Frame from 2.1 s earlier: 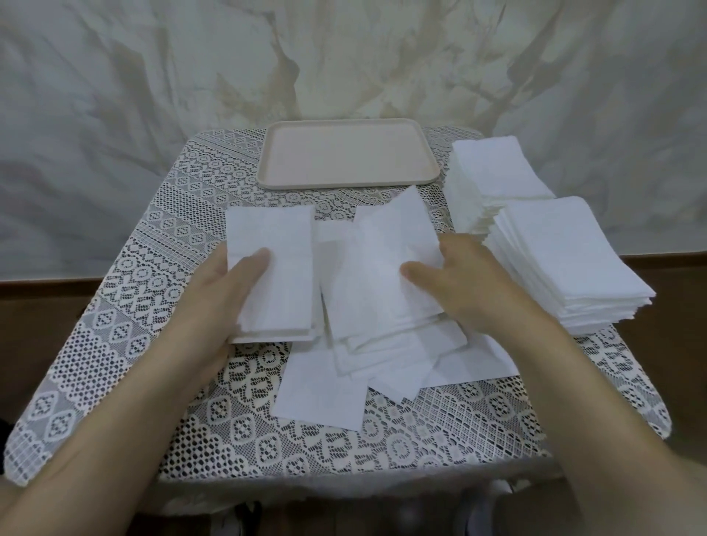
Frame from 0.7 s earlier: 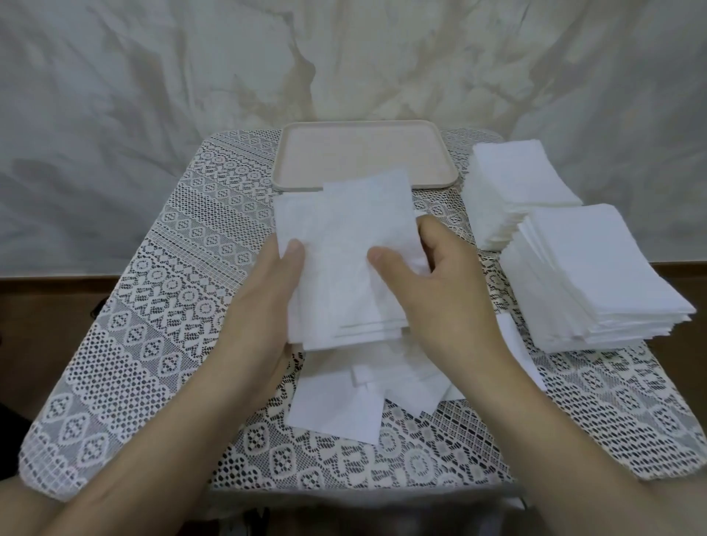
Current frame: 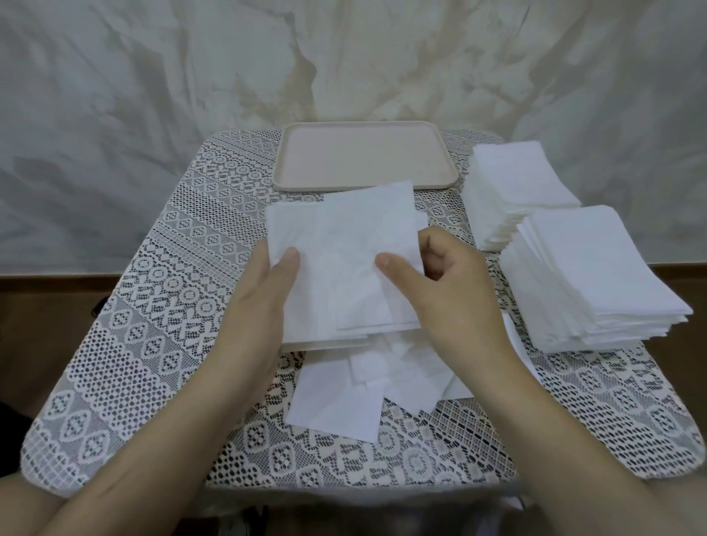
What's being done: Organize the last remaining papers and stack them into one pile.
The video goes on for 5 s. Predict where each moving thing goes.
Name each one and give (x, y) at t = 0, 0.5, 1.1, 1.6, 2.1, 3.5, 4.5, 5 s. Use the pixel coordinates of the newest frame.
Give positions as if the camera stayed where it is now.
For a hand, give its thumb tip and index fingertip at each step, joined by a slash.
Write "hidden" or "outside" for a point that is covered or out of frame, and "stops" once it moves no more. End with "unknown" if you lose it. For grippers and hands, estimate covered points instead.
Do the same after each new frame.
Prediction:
stack of white paper napkins: (317, 276) (338, 278) (342, 277) (336, 277) (309, 277) (288, 316) (303, 320) (307, 294)
small bunch of white napkins: (372, 257) (349, 268) (349, 266) (347, 269) hidden hidden hidden hidden
left hand: (294, 250)/(306, 228) (304, 235)/(288, 228) (302, 254)/(314, 230) (294, 251)/(308, 228) (288, 252)/(291, 227) (291, 336)/(260, 274) (285, 342)/(295, 303) (277, 281)/(285, 260)
right hand: (381, 253)/(397, 268) (353, 264)/(382, 290) (369, 258)/(383, 271) (374, 263)/(392, 280) (331, 289)/(350, 281) (318, 325)/(325, 293) (320, 340)/(322, 306) (326, 315)/(329, 302)

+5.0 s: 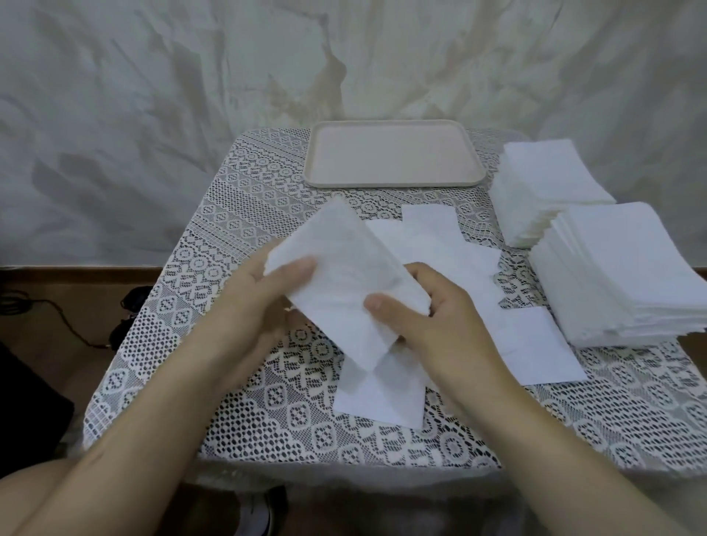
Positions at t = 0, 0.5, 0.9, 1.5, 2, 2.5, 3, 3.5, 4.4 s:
stack of white paper napkins: (348, 282) (345, 327) (348, 292) (332, 272) (341, 281) (324, 282) (324, 276) (324, 280) (318, 271)
bunch of loose white napkins: (436, 263) (436, 263) (436, 263) (451, 284) (494, 278) (450, 310) (456, 275) (448, 282) (470, 293)
left hand: (321, 268)/(325, 250) (354, 276)/(355, 269) (345, 269)/(353, 262) (330, 251)/(336, 243) (339, 258)/(347, 252) (319, 259)/(330, 250) (320, 256)/(327, 245) (321, 259)/(328, 251) (313, 248)/(319, 244)
right hand: (367, 302)/(370, 290) (362, 299)/(358, 311) (421, 260)/(423, 277) (437, 272)/(444, 270) (465, 256)/(476, 259) (436, 296)/(447, 297) (447, 260)/(455, 271) (427, 264)/(434, 261) (446, 268)/(449, 269)

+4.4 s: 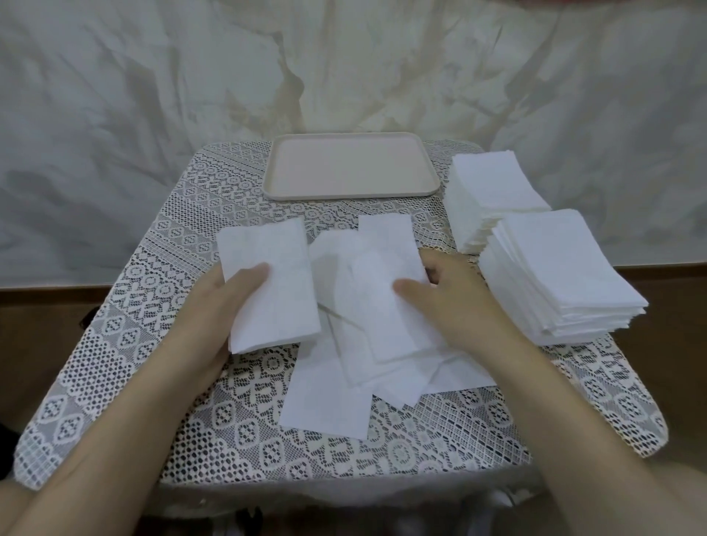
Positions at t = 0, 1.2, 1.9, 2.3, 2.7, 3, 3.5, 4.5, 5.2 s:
bunch of loose white napkins: (394, 303) (386, 290) (390, 325) (399, 321) (383, 320) (389, 318) (383, 319) (389, 326) (383, 329)
right hand: (392, 278)/(400, 278) (390, 242)/(428, 260) (392, 290)/(433, 302) (400, 273)/(449, 296) (377, 299)/(401, 298) (392, 293)/(421, 302) (397, 272)/(406, 281) (386, 309)/(411, 308) (380, 299)/(414, 310)

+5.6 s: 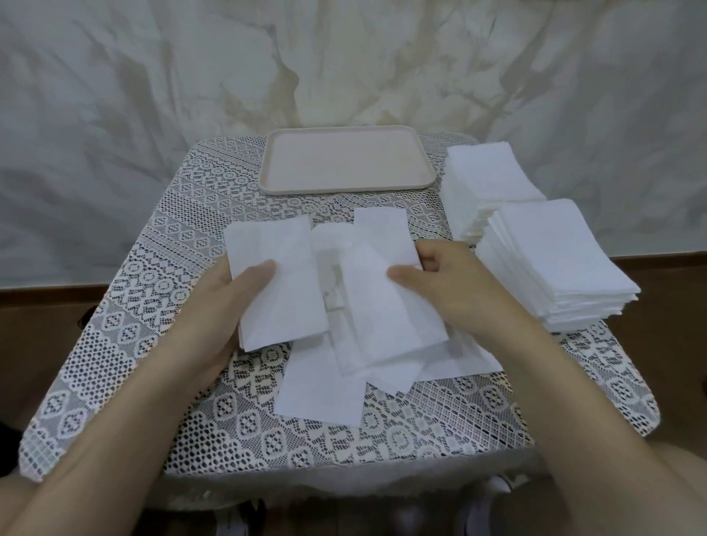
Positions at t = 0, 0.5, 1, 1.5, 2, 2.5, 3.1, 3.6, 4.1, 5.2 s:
bunch of loose white napkins: (392, 302) (385, 253) (391, 256) (394, 283) (409, 310) (386, 273) (404, 278) (399, 293) (377, 289) (397, 307)
right hand: (383, 270)/(398, 276) (406, 243)/(416, 246) (397, 243)/(392, 244) (402, 253)/(405, 260) (394, 287)/(414, 298) (385, 250)/(389, 251) (408, 258)/(399, 255) (395, 273)/(398, 276) (374, 275)/(385, 270) (387, 290)/(402, 288)

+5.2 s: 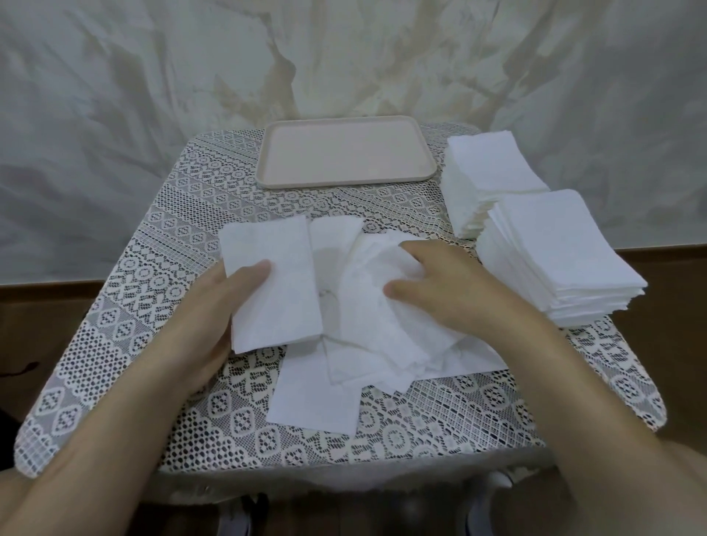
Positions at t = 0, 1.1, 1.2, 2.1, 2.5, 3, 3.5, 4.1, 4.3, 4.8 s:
stack of white paper napkins: (272, 283) (270, 282) (269, 282) (270, 283) (270, 283) (266, 279) (280, 287) (288, 293) (291, 291) (302, 291)
bunch of loose white napkins: (394, 303) (413, 306) (412, 309) (411, 299) (409, 302) (399, 295) (399, 313) (374, 290) (361, 289) (339, 298)
left hand: (265, 262)/(278, 255) (263, 261)/(276, 253) (262, 263)/(275, 253) (263, 262)/(277, 253) (264, 262)/(276, 252) (260, 259)/(271, 247) (271, 262)/(281, 251) (242, 243)/(281, 244) (239, 243)/(277, 248) (245, 246)/(289, 252)
right hand: (384, 285)/(399, 283) (415, 272)/(424, 263) (403, 278)/(412, 268) (403, 265)/(410, 276) (403, 279)/(414, 269) (398, 265)/(399, 259) (394, 286)/(398, 280) (378, 260)/(379, 258) (370, 258)/(369, 257) (337, 264)/(344, 259)

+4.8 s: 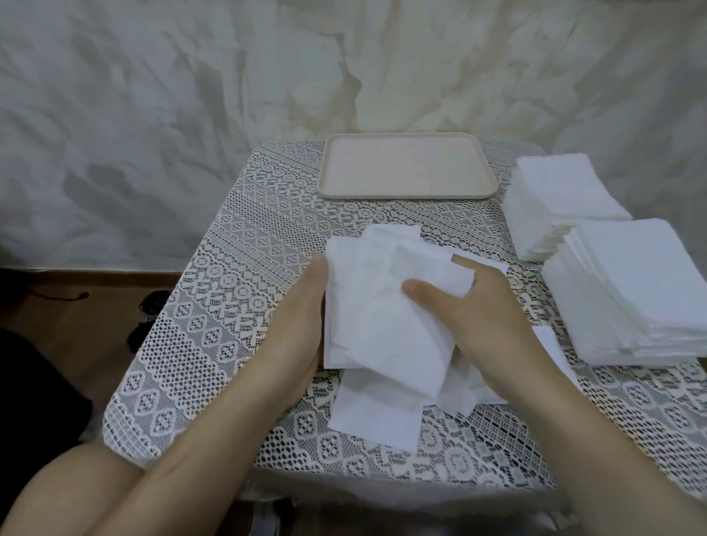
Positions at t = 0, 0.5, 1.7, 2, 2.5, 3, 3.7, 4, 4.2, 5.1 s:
stack of white paper napkins: (367, 302) (370, 307) (391, 314) (392, 314) (370, 290) (398, 291) (394, 289) (381, 327) (390, 310) (328, 282)
left hand: (318, 254)/(355, 262) (341, 268)/(348, 266) (358, 273)/(372, 256) (375, 292)/(375, 260) (333, 281)/(329, 260) (382, 302)/(375, 268) (363, 272)/(357, 257) (367, 287)/(362, 273) (386, 286)/(366, 265) (323, 263)/(330, 258)
right hand: (407, 279)/(413, 274) (425, 286)/(423, 286) (411, 268)/(426, 282) (406, 269)/(423, 277) (400, 292)/(406, 294) (403, 299)/(421, 263) (418, 291)/(427, 284) (397, 310)/(395, 302) (408, 290)/(403, 289) (392, 279)/(393, 281)

